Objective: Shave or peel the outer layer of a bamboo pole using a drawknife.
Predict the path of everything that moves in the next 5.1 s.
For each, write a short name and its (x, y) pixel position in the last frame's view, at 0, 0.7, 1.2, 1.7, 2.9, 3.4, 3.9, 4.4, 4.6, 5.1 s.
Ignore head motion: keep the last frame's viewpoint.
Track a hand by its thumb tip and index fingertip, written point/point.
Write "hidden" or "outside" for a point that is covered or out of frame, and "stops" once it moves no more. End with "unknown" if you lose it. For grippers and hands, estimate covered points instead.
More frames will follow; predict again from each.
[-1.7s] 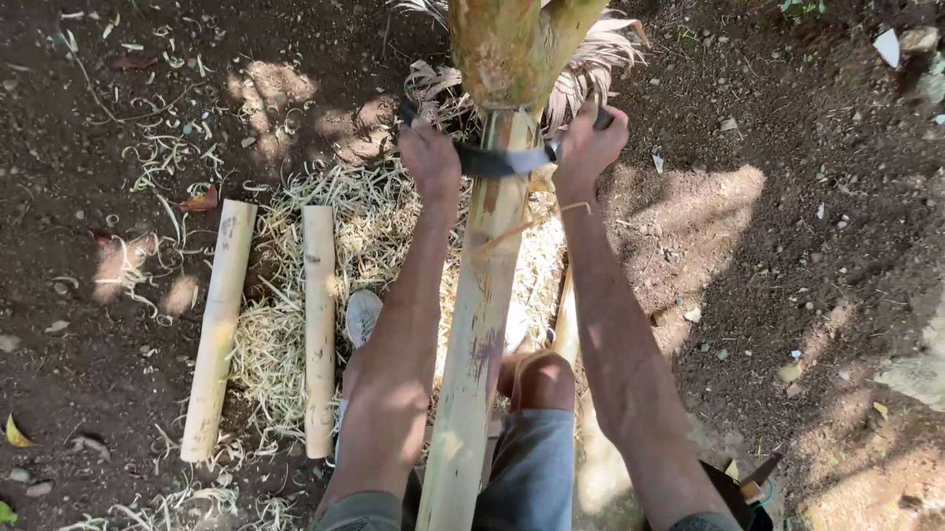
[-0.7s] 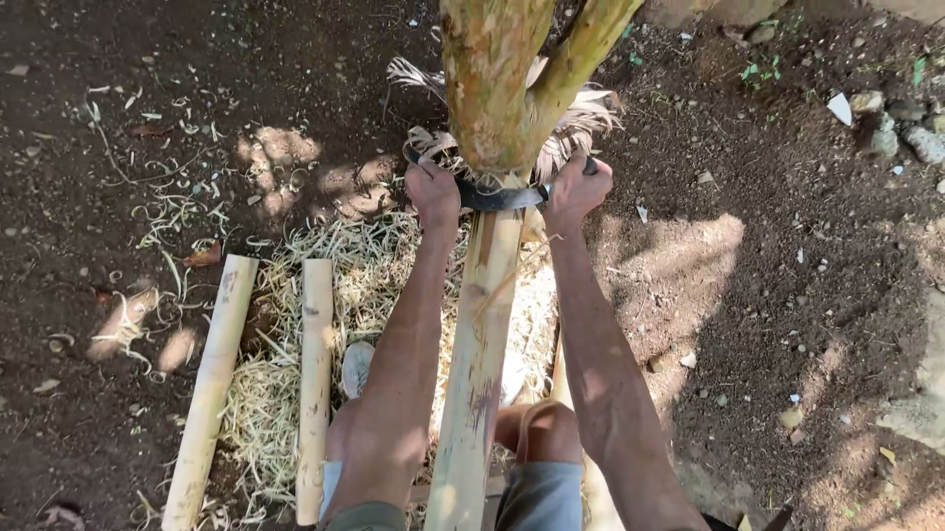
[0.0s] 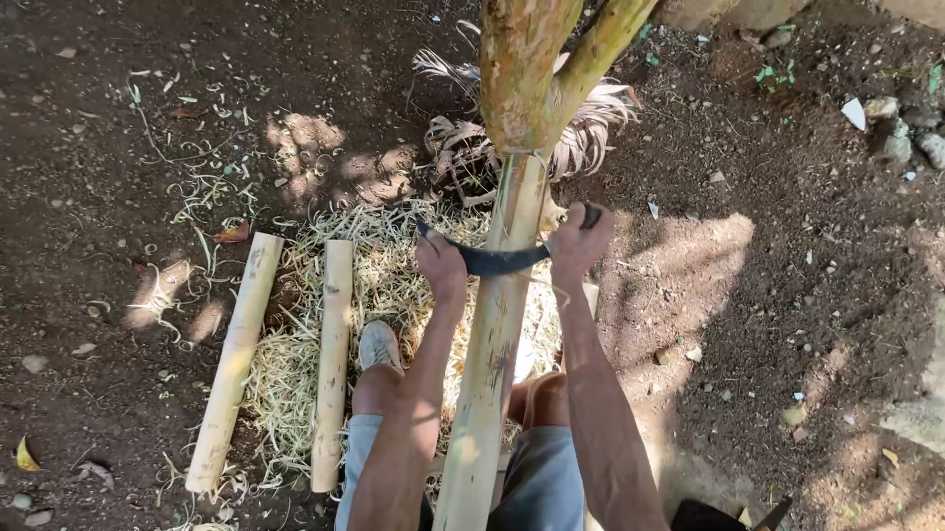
curved dark sickle knife: (505, 263) (509, 214) (515, 182) (520, 181) (512, 214) (518, 178) (506, 264) (508, 237) (510, 216) (521, 161)
left hand: (431, 233)/(446, 243) (441, 183)/(455, 193) (443, 150)/(458, 166) (454, 151)/(458, 160) (439, 185)/(453, 196) (446, 143)/(460, 160) (432, 237)/(447, 248) (439, 208)/(454, 220) (441, 189)/(456, 197) (450, 140)/(460, 146)
right hand: (577, 205)/(586, 207) (584, 166)/(588, 170) (592, 126)/(593, 136) (600, 127)/(604, 136) (584, 149)/(587, 158) (602, 119)/(609, 127) (576, 208)/(581, 212) (581, 170)/(592, 178) (586, 151)/(594, 160) (605, 101)/(609, 111)

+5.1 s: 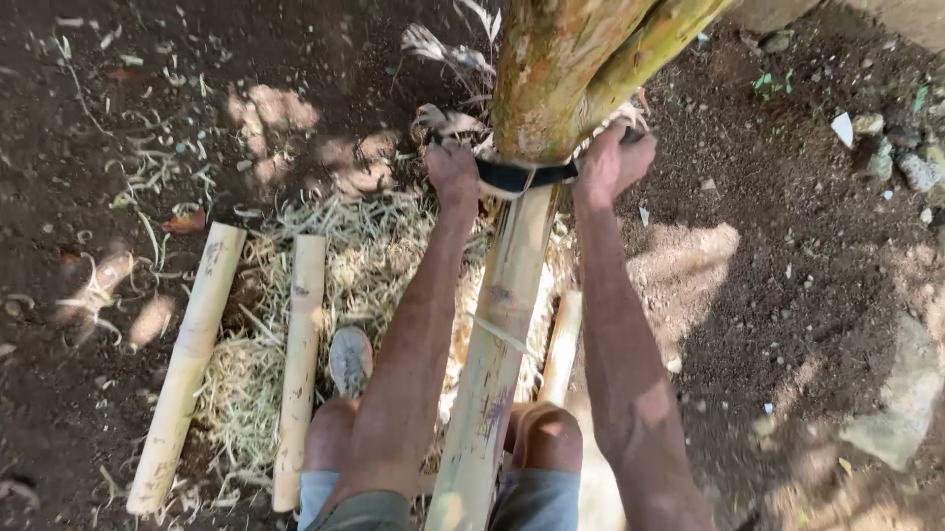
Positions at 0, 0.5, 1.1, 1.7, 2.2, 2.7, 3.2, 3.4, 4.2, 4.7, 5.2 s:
curved dark sickle knife: (527, 177) (494, 273) (459, 379) (487, 323) (507, 276) (513, 246) (517, 234) (519, 232) (520, 216) (521, 214) (498, 289)
long bamboo pole: (492, 366) (492, 366) (467, 409) (470, 412) (486, 391) stops
left hand: (452, 149)/(462, 156) (418, 245)/(431, 254) (471, 460)/(472, 440) (458, 400)/(429, 366) (435, 221)/(440, 235) (450, 190)/(461, 204) (450, 168)/(461, 190) (449, 167)/(461, 185) (467, 169)/(465, 180) (449, 153)/(457, 181) (427, 233)/(433, 251)
right hand: (620, 120)/(623, 131) (572, 216)/(582, 217) (530, 318)/(526, 320) (559, 295)/(556, 299) (587, 243)/(585, 248) (591, 217)/(584, 222) (597, 196)/(590, 205) (599, 192)/(594, 199) (602, 184)/(593, 192) (599, 182)/(589, 196) (578, 245)/(575, 254)

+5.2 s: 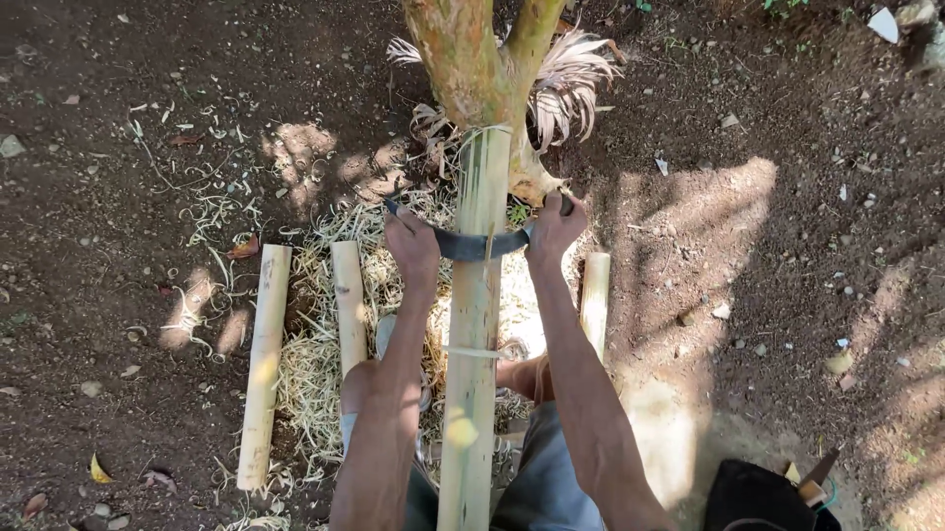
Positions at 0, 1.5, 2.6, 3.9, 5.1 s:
curved dark sickle knife: (481, 248) (502, 168) (502, 156) (496, 182) (487, 168)
left hand: (403, 206)/(414, 222) (421, 128)/(433, 145) (431, 125)/(444, 134) (415, 142)/(426, 163) (412, 140)/(427, 151)
right hand: (553, 191)/(553, 200) (577, 111)/(566, 126) (581, 99)/(584, 109) (574, 120)/(569, 133) (563, 94)/(565, 104)

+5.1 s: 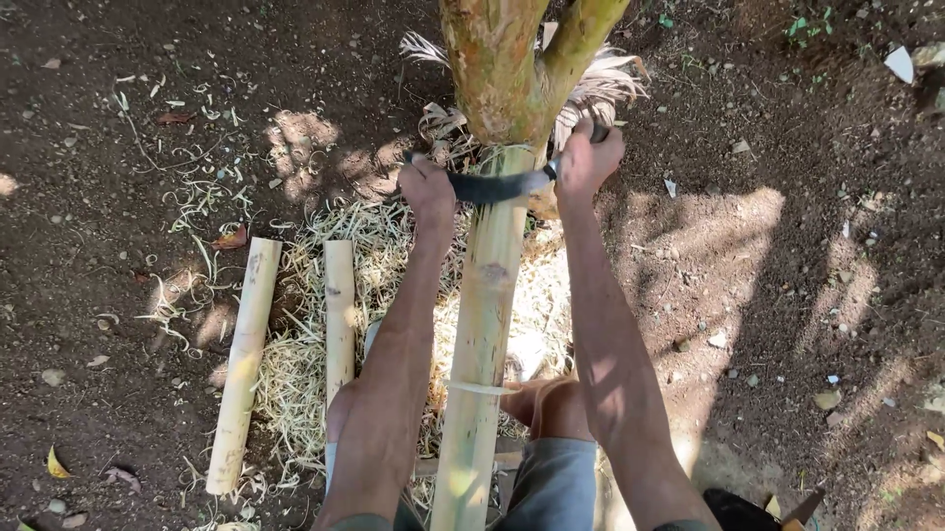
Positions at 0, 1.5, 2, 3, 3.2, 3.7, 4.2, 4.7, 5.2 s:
curved dark sickle knife: (499, 189) (479, 319) (492, 327) (510, 223) (510, 212) (514, 184) (520, 160) (497, 234) (506, 185)
long bamboo pole: (478, 354) (468, 394) (472, 407) (488, 354) stops
left hand: (421, 154)/(437, 166) (475, 435)/(478, 398) (492, 426)/(453, 389) (430, 171)/(445, 192) (428, 157)/(447, 178) (426, 131)/(445, 158) (432, 109)/(447, 132) (420, 171)/(432, 188) (422, 127)/(436, 150)
right hand: (587, 118)/(587, 128) (559, 275)/(555, 282) (569, 288)/(565, 294) (593, 177)/(592, 184) (592, 163)/(588, 171) (598, 129)/(594, 139) (601, 104)/(593, 121) (573, 196)/(570, 210) (587, 138)/(581, 151)

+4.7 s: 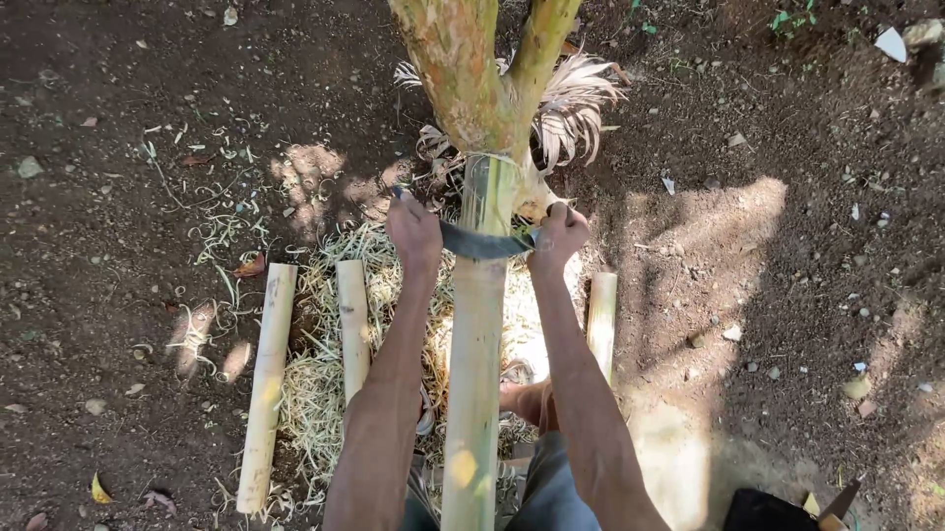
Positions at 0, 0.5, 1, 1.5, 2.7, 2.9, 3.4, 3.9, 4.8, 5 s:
curved dark sickle knife: (486, 246) (491, 199) (497, 191) (483, 247) (493, 225) (495, 193) (497, 202) (499, 190) (492, 279) (489, 271)
left hand: (410, 193)/(422, 207) (408, 152)/(423, 173) (414, 148)/(426, 168) (407, 195)/(416, 208) (413, 171)/(427, 186) (415, 136)/(429, 157) (419, 142)/(430, 158) (420, 136)/(429, 156) (410, 240)/(425, 252) (404, 238)/(422, 253)
right hand: (555, 205)/(553, 219) (563, 150)/(558, 163) (567, 149)/(562, 153) (552, 207)/(550, 216) (565, 182)/(559, 183) (569, 151)/(566, 162) (566, 168)/(560, 171) (569, 149)/(563, 153) (562, 215)/(564, 223) (560, 209)/(560, 218)

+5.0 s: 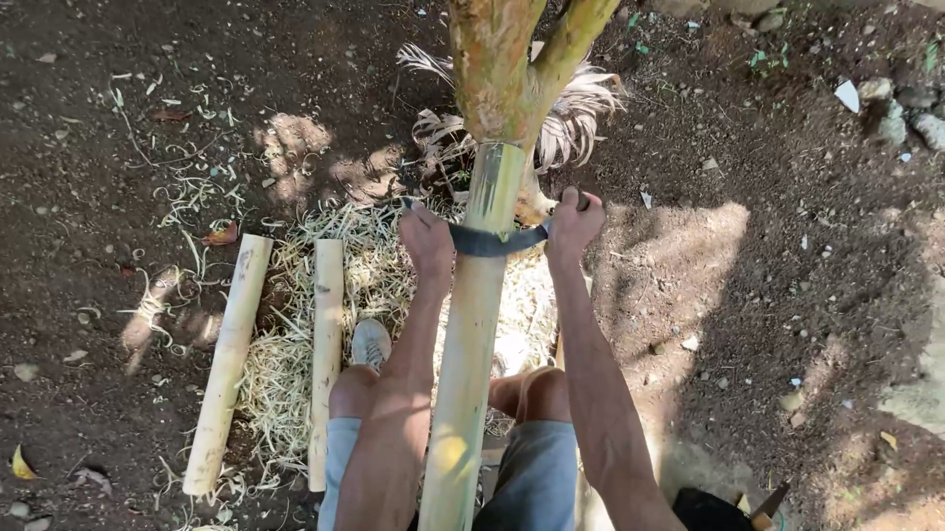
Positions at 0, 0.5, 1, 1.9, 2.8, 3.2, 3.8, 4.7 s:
curved dark sickle knife: (498, 245) (499, 184) (505, 178) (501, 241) (516, 166) (499, 239) (478, 299) (490, 304)
long bamboo pole: (468, 348) (468, 348) (468, 348) (468, 348) (468, 348) (468, 348) (468, 348) (474, 370)
left hand: (420, 204)/(434, 221) (418, 146)/(438, 162) (423, 140)/(440, 159) (421, 208)/(438, 226) (445, 135)/(451, 146) (429, 217)/(437, 225) (443, 341)/(443, 323) (485, 399)/(459, 366)
right hand: (570, 192)/(568, 201) (577, 123)/(578, 128) (583, 126)/(582, 138) (576, 181)/(578, 189) (596, 117)/(599, 123) (570, 184)/(572, 186) (549, 241)/(550, 246) (564, 270)/(565, 275)

